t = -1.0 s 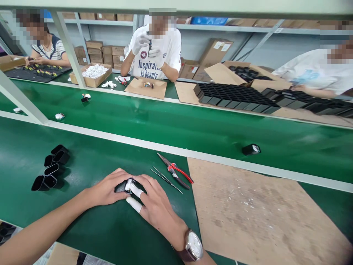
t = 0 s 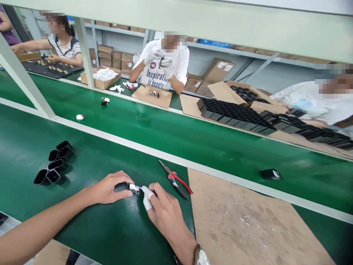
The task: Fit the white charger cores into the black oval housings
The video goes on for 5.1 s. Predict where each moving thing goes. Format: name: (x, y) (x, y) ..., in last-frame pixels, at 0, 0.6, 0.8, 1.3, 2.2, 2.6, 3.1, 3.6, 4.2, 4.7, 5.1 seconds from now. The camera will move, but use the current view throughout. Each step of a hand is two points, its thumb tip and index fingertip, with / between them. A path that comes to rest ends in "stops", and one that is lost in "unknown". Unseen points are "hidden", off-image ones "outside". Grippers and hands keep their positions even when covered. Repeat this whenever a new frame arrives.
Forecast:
black oval housing: (133, 191) (131, 190) (131, 190) (129, 189) (129, 190) (128, 190) (125, 186) (129, 188) (139, 189) (158, 180) (152, 134)
white charger core: (134, 188) (132, 188) (132, 188) (131, 188) (131, 188) (131, 187) (129, 185) (132, 187) (140, 188) (155, 174) (163, 161)
metal tweezers: (142, 189) (138, 187) (140, 188) (137, 186) (138, 187) (151, 182) (140, 175) (140, 175) (154, 173) (156, 172) (165, 181)
left hand: (132, 194)/(135, 187) (131, 194)/(134, 187) (131, 194)/(133, 187) (130, 194)/(132, 187) (131, 193)/(133, 188) (131, 193)/(133, 188) (131, 193)/(134, 188) (131, 193)/(133, 187) (129, 193)/(134, 197) (136, 164)/(132, 164) (142, 130)/(141, 128)
right hand: (153, 195)/(146, 199) (147, 193)/(145, 204) (151, 191)/(145, 196) (142, 189)/(141, 195) (146, 191)/(140, 192) (160, 185)/(153, 183) (135, 194)/(127, 183) (148, 187)/(145, 174) (162, 186)/(153, 175) (166, 185)/(157, 176) (154, 188)/(150, 178)

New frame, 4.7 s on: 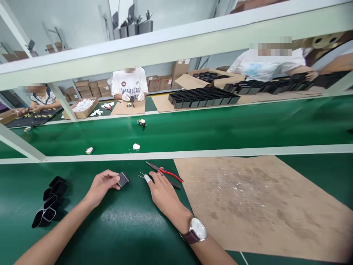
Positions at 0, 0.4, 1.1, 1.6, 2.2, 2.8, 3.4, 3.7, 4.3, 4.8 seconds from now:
black oval housing: (122, 180) (126, 144) (154, 145) stops
white charger core: (126, 177) (137, 164) (154, 143) stops
metal tweezers: (143, 176) (153, 181) stops
white charger core: (90, 151) (90, 151) (90, 151) (119, 148) (136, 187) (138, 188) (134, 189) (134, 191) (136, 192) (131, 197)
white charger core: (136, 146) (136, 146) (122, 162) (111, 171) stops
black oval housing: (57, 183) (57, 183) (57, 183) (57, 183) (57, 183) (62, 176) (75, 162) (119, 186) (121, 193) (120, 196)
left hand: (120, 175)/(119, 176) (122, 143)/(121, 142) (125, 165)/(128, 155) (120, 155)/(121, 146) (62, 216)/(50, 183) (58, 184)/(60, 169) (80, 164)/(74, 170) (120, 192)/(116, 195) (121, 200)/(121, 179) (120, 201)/(122, 181)
right hand: (156, 185)/(147, 179) (147, 192)/(140, 183) (146, 193)/(141, 183) (157, 183)/(147, 176) (137, 196)/(132, 190) (129, 199)/(125, 185) (140, 197)/(132, 192) (140, 199)/(132, 194) (134, 194)/(129, 185) (133, 200)/(124, 195)

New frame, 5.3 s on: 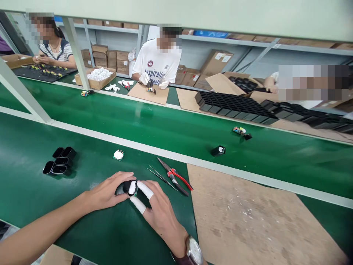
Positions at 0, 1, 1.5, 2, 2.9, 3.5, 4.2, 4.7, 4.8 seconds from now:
metal tweezers: (163, 178) (155, 174) (143, 187) (140, 188) (139, 188) (140, 190) (143, 187) (151, 177) (149, 177)
black oval housing: (127, 188) (130, 187) (128, 190) (128, 191) (124, 191) (127, 191) (126, 191) (134, 190) (135, 190)
left hand: (127, 193)/(135, 174) (127, 193)/(132, 177) (130, 204)/(136, 179) (133, 204)/(136, 183) (130, 199)/(138, 179) (128, 197)/(137, 176) (128, 196)/(135, 179) (127, 195)/(134, 194) (127, 194)/(135, 194)
right hand: (139, 196)/(135, 188) (162, 183)/(155, 177) (157, 197)/(151, 202) (155, 199)/(148, 207) (154, 198)/(148, 206) (154, 196)/(149, 206) (155, 192)/(148, 191) (158, 183)/(153, 176) (157, 184)/(151, 177)

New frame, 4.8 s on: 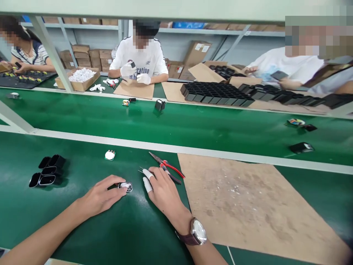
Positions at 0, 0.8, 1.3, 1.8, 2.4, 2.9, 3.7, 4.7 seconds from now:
metal tweezers: (143, 172) (155, 179) stops
white charger core: (126, 185) (105, 128) (213, 139) stops
white charger core: (110, 155) (110, 155) (110, 155) (109, 156) (124, 181) stops
black oval housing: (125, 188) (103, 131) (211, 141) stops
black oval housing: (56, 161) (56, 161) (56, 161) (56, 161) (53, 160) (50, 158) (112, 175) (116, 179)
left hand: (121, 193)/(129, 192) (108, 134)/(107, 133) (71, 143)/(66, 130) (59, 170)/(62, 158) (68, 155)/(72, 151) (60, 155)/(53, 158) (102, 161)/(103, 159) (116, 184)/(122, 164)
right hand: (150, 178)/(144, 172) (142, 192)/(136, 191) (144, 189)/(134, 187) (113, 164)/(113, 156) (126, 189)/(120, 176) (126, 186)/(125, 180) (131, 188)/(127, 172) (132, 187)/(126, 179)

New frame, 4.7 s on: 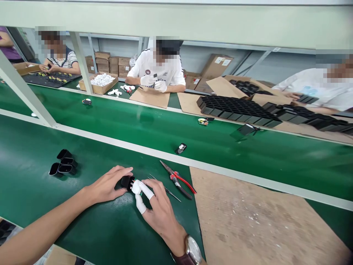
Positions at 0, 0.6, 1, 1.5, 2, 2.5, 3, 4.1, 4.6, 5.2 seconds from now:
white charger core: (136, 186) (133, 186) (133, 188) (134, 188) (137, 188) (153, 184) (116, 126) (142, 137) stops
black oval housing: (126, 182) (126, 184) (126, 189) (123, 192) (135, 191) (145, 183) (114, 128) (141, 140) stops
white charger core: (34, 115) (34, 115) (34, 115) (34, 115) (34, 115) (34, 115) (34, 115) (136, 185) (137, 203) (161, 237)
black oval housing: (66, 169) (66, 169) (66, 169) (66, 169) (66, 169) (66, 169) (66, 169) (66, 169) (61, 170) (121, 177)
left hand: (125, 187)/(134, 168) (127, 189)/(136, 172) (129, 196)/(137, 175) (127, 196)/(133, 195) (130, 198)/(133, 200) (131, 174)/(127, 173) (114, 126)/(112, 122) (126, 172)/(136, 166) (69, 172)/(64, 169) (131, 187)/(126, 179)
right hand: (143, 193)/(139, 183) (141, 193)/(135, 190) (136, 198)/(134, 190) (137, 197)/(132, 191) (147, 187)/(142, 178) (160, 189)/(152, 178) (162, 183)/(154, 175) (149, 190)/(140, 183) (137, 191)/(130, 180) (148, 192)/(138, 181)

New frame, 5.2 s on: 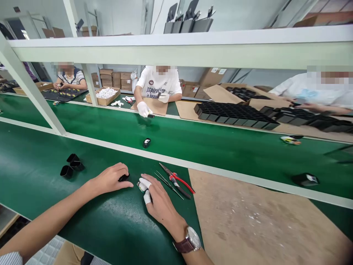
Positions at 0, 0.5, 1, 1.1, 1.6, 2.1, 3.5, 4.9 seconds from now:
metal tweezers: (169, 185) (169, 185) (169, 185) (169, 185) (169, 185) (169, 185) (143, 188) (144, 191)
white charger core: (142, 185) (143, 171) (134, 169) (134, 170) (136, 173) (139, 173) (131, 171) (135, 179)
black oval housing: (124, 177) (127, 179) (128, 183) (129, 184) (131, 185) (132, 184) (132, 184) (135, 191)
left hand: (132, 185)/(128, 179) (127, 195)/(130, 169) (129, 189)/(136, 170) (129, 189)/(136, 170) (130, 189)/(138, 172) (132, 190)/(138, 171) (131, 190)/(134, 177) (133, 196)/(136, 180)
right hand: (148, 190)/(139, 180) (148, 187)/(145, 176) (142, 192)/(140, 176) (142, 192)/(140, 177) (142, 193)/(138, 179) (143, 194)/(140, 177) (151, 191)/(144, 190) (151, 192)/(145, 197)

